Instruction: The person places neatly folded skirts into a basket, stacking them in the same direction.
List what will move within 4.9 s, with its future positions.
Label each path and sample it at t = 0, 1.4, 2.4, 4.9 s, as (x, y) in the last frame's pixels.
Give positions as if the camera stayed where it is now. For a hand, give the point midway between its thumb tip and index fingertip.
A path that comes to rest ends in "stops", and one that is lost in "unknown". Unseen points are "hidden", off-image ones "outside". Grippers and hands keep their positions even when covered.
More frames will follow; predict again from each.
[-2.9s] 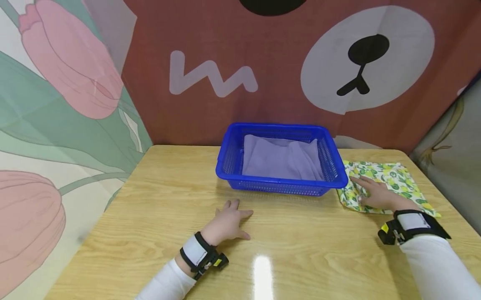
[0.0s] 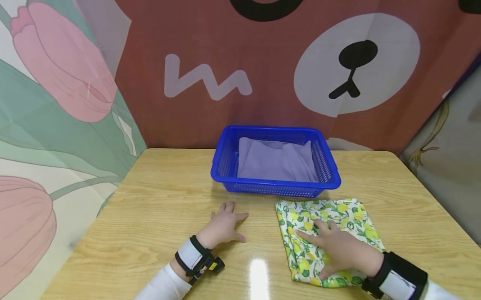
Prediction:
folded lemon-print skirt: (329, 242) (281, 231) (282, 233) (289, 229)
left hand: (249, 228) (241, 212) (250, 216) (259, 202)
right hand: (307, 256) (255, 241) (314, 219) unknown

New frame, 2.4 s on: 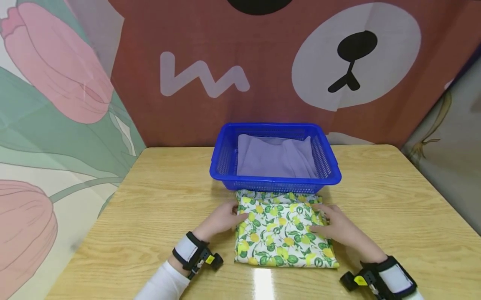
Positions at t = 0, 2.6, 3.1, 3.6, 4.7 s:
folded lemon-print skirt: (283, 231) (289, 227) (288, 205) (284, 162) (278, 151)
left hand: (249, 214) (258, 200) (254, 187) (246, 168) (247, 153)

